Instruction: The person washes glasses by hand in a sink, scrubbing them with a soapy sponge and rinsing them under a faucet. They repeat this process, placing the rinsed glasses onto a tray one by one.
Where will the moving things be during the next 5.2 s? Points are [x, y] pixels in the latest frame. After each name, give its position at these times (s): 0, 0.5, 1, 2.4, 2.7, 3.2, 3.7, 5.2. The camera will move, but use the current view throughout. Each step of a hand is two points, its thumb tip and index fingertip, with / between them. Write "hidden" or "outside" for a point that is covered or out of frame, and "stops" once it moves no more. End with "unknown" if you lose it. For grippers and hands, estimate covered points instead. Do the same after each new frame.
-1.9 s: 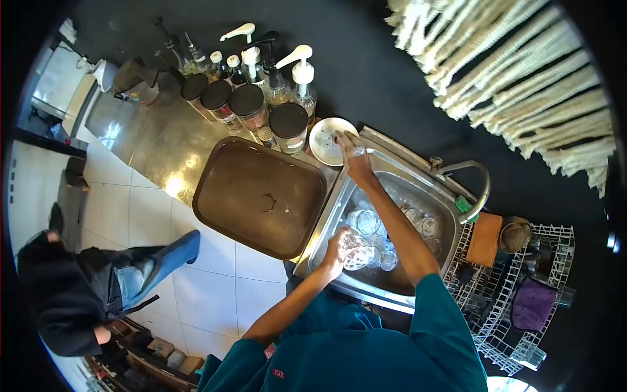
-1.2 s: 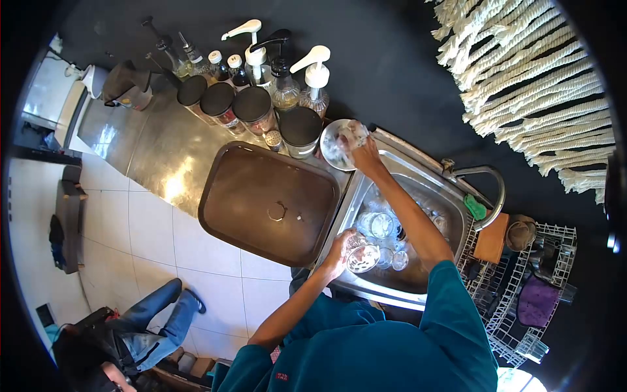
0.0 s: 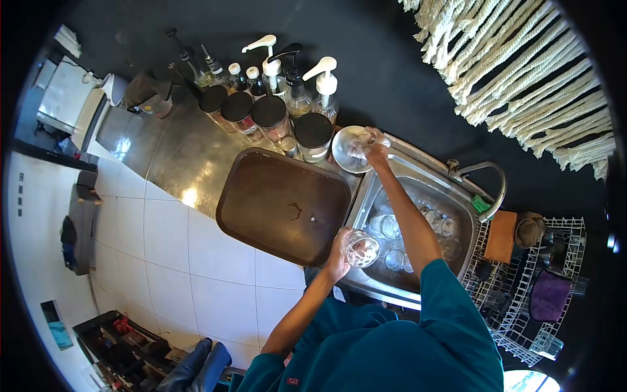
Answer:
soapy pink sponge: [360, 146] [387, 142] [453, 220] [452, 245] [463, 256] [480, 261] [477, 254] [468, 260]
short clear glass: [360, 250] [365, 234] [425, 225] [456, 242] [456, 248] [462, 254] [452, 261] [462, 265]
left hand: [344, 230]/[355, 228] [349, 219]/[359, 220] [416, 208]/[429, 211] [459, 234]/[463, 230] [461, 235]/[460, 228] [461, 250]/[462, 239] [455, 248]/[462, 249] [467, 242]/[465, 245]
right hand: [353, 143]/[360, 131] [391, 151]/[394, 141] [448, 235]/[465, 212] [455, 252]/[454, 241] [467, 259]/[463, 246] [486, 285]/[477, 244] [465, 274]/[464, 253] [463, 283]/[465, 256]

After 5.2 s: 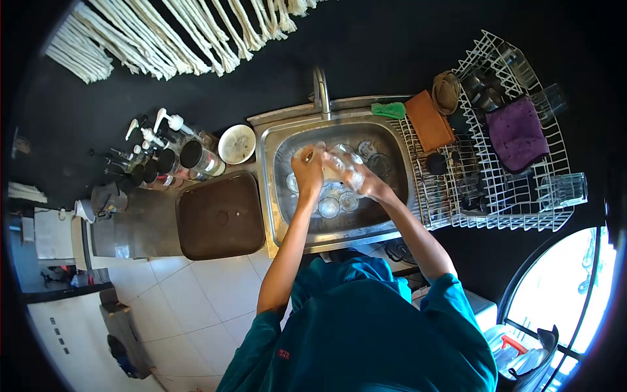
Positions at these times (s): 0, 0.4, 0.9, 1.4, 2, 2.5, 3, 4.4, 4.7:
soapy pink sponge: [327, 161] [321, 159] [303, 149] [312, 152] [335, 166] [346, 181] [346, 177] [316, 188] [327, 186]
short clear glass: [331, 169] [331, 166] [329, 159] [339, 152] [338, 168] [341, 180] [347, 183] [331, 187] [343, 180]
left hand: [320, 147]/[325, 150] [304, 145]/[306, 140] [312, 143]/[321, 142] [321, 148]/[323, 138] [322, 168]/[323, 156] [337, 198]/[333, 175] [353, 197]/[344, 175] [306, 177]/[312, 173] [317, 174]/[324, 170]
right hand: [337, 184]/[325, 159] [319, 190]/[310, 168] [315, 180]/[317, 156] [327, 159]/[327, 150] [341, 183]/[334, 160] [333, 176]/[331, 182] [333, 199]/[331, 182] [326, 213]/[314, 196] [328, 186]/[326, 181]

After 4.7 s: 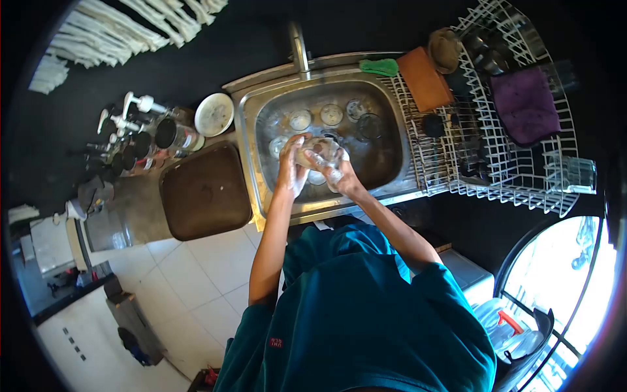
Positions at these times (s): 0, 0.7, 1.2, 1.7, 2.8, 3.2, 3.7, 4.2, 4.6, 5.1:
soapy pink sponge: [311, 154] [321, 163] [307, 169] [315, 173] [327, 147] [316, 147] [312, 141] [318, 146] [324, 156] [325, 157]
short clear glass: [324, 153] [340, 157] [366, 157] [365, 164] stops
tall clear glass: [370, 126] [370, 126] [370, 126] [370, 125] [319, 139] [306, 140] [305, 144] [310, 150] [307, 139] [307, 140]
left hand: [299, 142]/[306, 136] [320, 158]/[319, 158] [310, 164]/[312, 156] [319, 171]/[320, 163] [311, 131]/[321, 132] [285, 128]/[314, 124] [269, 131]/[304, 103] [279, 128]/[297, 103] [276, 117]/[300, 108] [265, 132]/[295, 100]
right hand: [311, 155]/[310, 149] [333, 170]/[334, 159] [361, 168]/[361, 159] [367, 133]/[367, 131] [342, 154]/[346, 155] [327, 170]/[316, 146] [318, 164]/[316, 133] [313, 164]/[315, 143] [315, 170]/[305, 143] [338, 168]/[319, 148]

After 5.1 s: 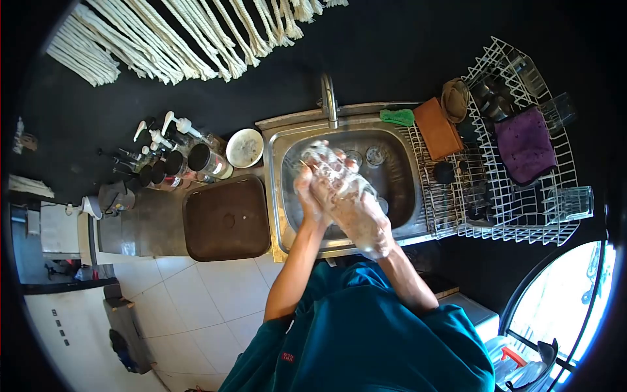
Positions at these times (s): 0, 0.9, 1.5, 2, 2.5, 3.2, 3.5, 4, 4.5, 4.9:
soapy pink sponge: [347, 196] [348, 183] [348, 205] [352, 190] [345, 193] [338, 193] [350, 215] [342, 210] [345, 196] [361, 204]
tall clear glass: [337, 178] [326, 169] [321, 181] [326, 171] [321, 173] [321, 172] [324, 182] [315, 178] [315, 172] [322, 178]
left hand: [301, 169]/[326, 145] [302, 161]/[316, 144] [278, 164]/[308, 156] [277, 163]/[309, 147] [272, 172]/[304, 149] [286, 155]/[301, 146] [284, 169]/[302, 141] [283, 171]/[313, 157] [293, 181]/[303, 149] [294, 168]/[308, 145]
right hand: [357, 205]/[342, 188] [364, 196]/[337, 176] [334, 222]/[325, 191] [328, 200]/[330, 175] [347, 195]/[325, 187] [323, 199]/[316, 179] [346, 193]/[323, 176] [316, 226]/[314, 196] [336, 200]/[332, 180] [371, 200]/[332, 176]

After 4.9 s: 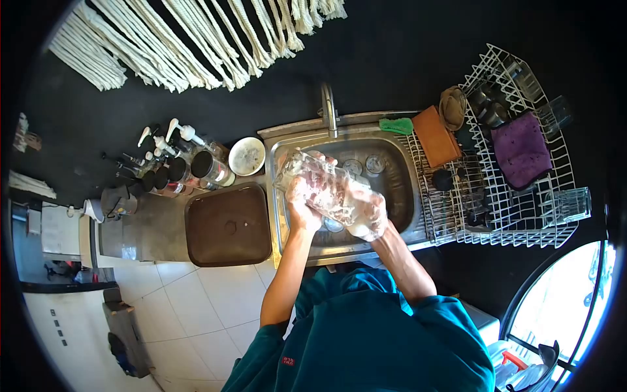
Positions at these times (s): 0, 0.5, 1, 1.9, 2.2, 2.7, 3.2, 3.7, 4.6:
soapy pink sponge: [360, 211] [347, 203] [345, 208] [349, 216] [343, 214] [338, 184] [338, 202] [349, 208] [356, 163]
tall clear glass: [322, 185] [317, 177] [323, 180] [324, 192] [321, 189] [337, 203] [346, 219] [337, 202] [347, 204]
left hand: [295, 176]/[308, 154] [292, 172]/[320, 160] [296, 161]/[318, 156] [287, 179]/[300, 153] [281, 180]/[301, 157] [301, 174]/[331, 167] [327, 190]/[347, 182] [304, 179]/[341, 183] [368, 202]/[346, 173]
right hand: [369, 207]/[331, 184] [337, 193]/[324, 171] [319, 220]/[319, 186] [341, 206]/[322, 201] [351, 218]/[328, 198] [330, 198]/[323, 179] [337, 219]/[317, 196] [348, 231]/[325, 215] [348, 185]/[342, 168]

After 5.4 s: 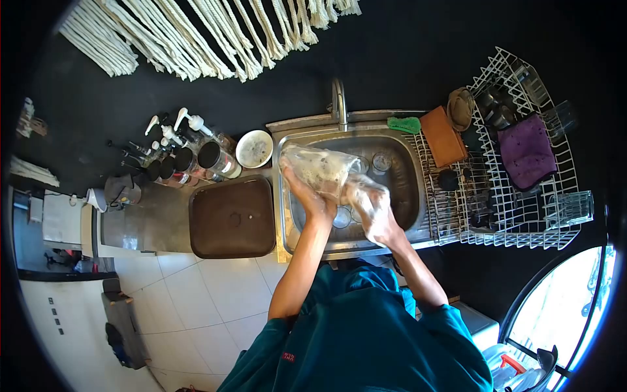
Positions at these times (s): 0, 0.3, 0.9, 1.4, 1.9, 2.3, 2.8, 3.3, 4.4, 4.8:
soapy pink sponge: [326, 171] [340, 181] [344, 195] [344, 190] [370, 215] [367, 199] [351, 187] [280, 156] [251, 149] [251, 149]
tall clear glass: [318, 170] [332, 177] [339, 187] [339, 179] [334, 181] [342, 179] [338, 212] [315, 217] [326, 200] [334, 206]
left hand: [280, 163]/[303, 147] [293, 163]/[308, 153] [296, 154]/[305, 140] [312, 166]/[342, 147] [301, 161]/[329, 155] [320, 168]/[326, 150] [339, 215]/[342, 192] [306, 212]/[318, 211] [311, 189]/[327, 189] [318, 197]/[334, 195]
right hand: [358, 210]/[346, 187] [346, 216]/[342, 181] [332, 213]/[324, 189] [348, 193]/[345, 170] [375, 209]/[342, 181] [363, 200]/[359, 179] [339, 200]/[342, 189] [268, 160]/[268, 157] [319, 176]/[322, 162] [336, 177]/[334, 168]

